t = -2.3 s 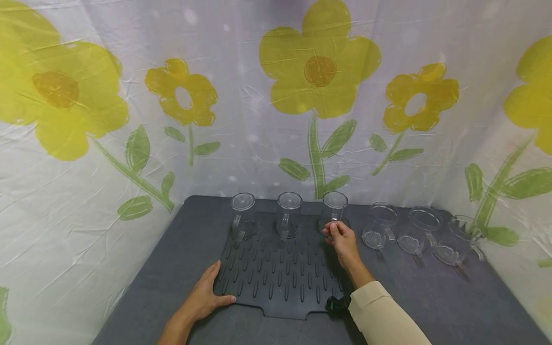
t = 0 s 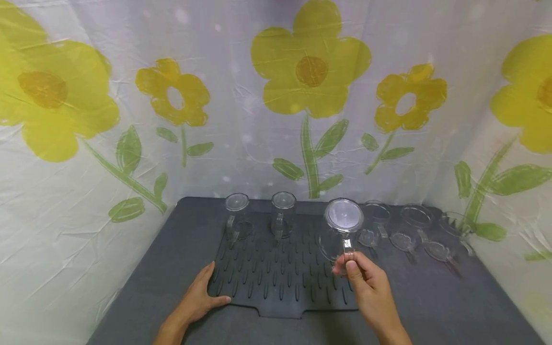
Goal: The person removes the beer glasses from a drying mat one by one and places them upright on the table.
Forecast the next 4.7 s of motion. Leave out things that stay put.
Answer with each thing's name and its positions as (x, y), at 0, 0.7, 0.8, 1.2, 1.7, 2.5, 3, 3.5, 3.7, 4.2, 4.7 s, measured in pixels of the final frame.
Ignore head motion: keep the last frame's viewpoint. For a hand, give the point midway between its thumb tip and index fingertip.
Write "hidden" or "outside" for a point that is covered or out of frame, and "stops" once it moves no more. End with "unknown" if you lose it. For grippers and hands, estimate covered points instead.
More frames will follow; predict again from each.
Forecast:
clear glass beer mug: (340, 230) (345, 236) (344, 237) (346, 237) (348, 240) (337, 247) (330, 253) (324, 248) (326, 251) (324, 245) (319, 245)
right hand: (337, 261) (343, 263) (341, 264) (332, 270) (331, 276) (321, 287) (313, 293) (346, 273) (337, 277) (346, 268) (335, 266)

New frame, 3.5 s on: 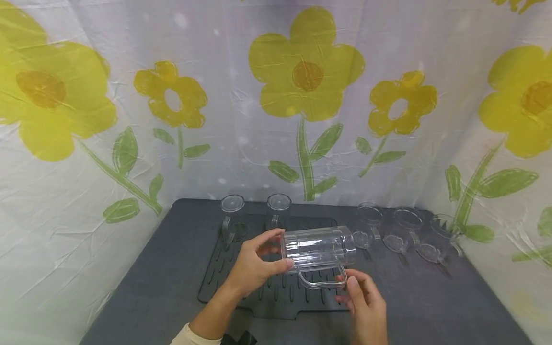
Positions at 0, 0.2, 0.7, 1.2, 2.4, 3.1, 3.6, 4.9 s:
clear glass beer mug: (318, 248) (320, 251) (319, 245) (313, 245) (315, 249) (343, 246) (361, 250) (380, 269)
left hand: (283, 245) (285, 247) (286, 251) (289, 255) (283, 255) (251, 251) (227, 256) (211, 280)
right hand: (340, 273) (331, 277) (340, 267) (329, 265) (315, 277) (339, 275) (357, 276) (381, 286)

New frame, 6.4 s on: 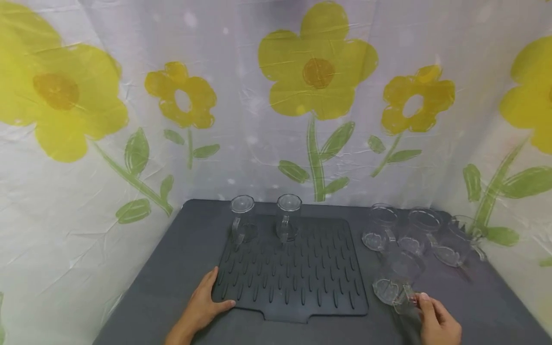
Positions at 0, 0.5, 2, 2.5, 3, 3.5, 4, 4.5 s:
right hand: (412, 291) (432, 279) (307, 219) (292, 222) (284, 225) (279, 227) (273, 227) (277, 234)

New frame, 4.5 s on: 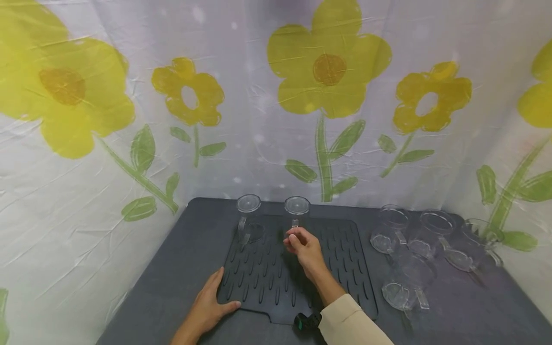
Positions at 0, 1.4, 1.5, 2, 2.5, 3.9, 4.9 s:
clear glass beer mug: (296, 219) (335, 247) (337, 248) (344, 249) (349, 254) (338, 263) (331, 259)
left hand: (227, 283) (227, 283) (227, 283) (226, 282) (225, 281) (291, 250) (295, 255)
right hand: (283, 234) (322, 272) (324, 273) (334, 276) (334, 281) (322, 302) (353, 283)

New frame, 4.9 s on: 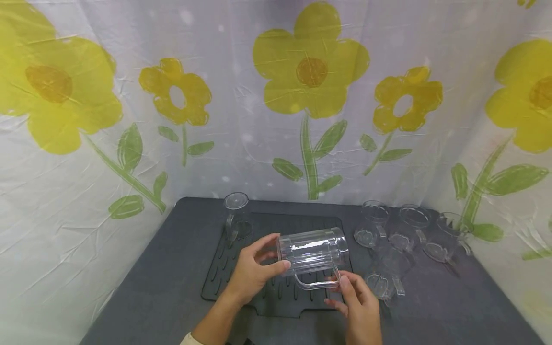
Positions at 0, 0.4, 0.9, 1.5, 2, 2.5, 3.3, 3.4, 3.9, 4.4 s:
clear glass beer mug: (313, 250) (314, 250) (314, 247) (303, 243) (311, 238) (364, 219) (440, 218) (446, 221) (444, 243) (435, 258)
left hand: (280, 247) (281, 253) (287, 260) (291, 262) (281, 257) (248, 254) (219, 258) (216, 260) (210, 274) (213, 282)
right hand: (333, 273) (330, 272) (326, 264) (301, 265) (314, 263) (371, 248) (455, 250) (461, 253) (459, 268) (449, 280)

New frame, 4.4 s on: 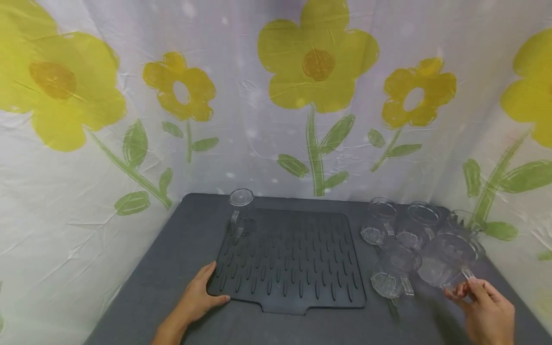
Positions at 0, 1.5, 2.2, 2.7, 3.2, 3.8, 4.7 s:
clear glass beer mug: (447, 260) (436, 271) stops

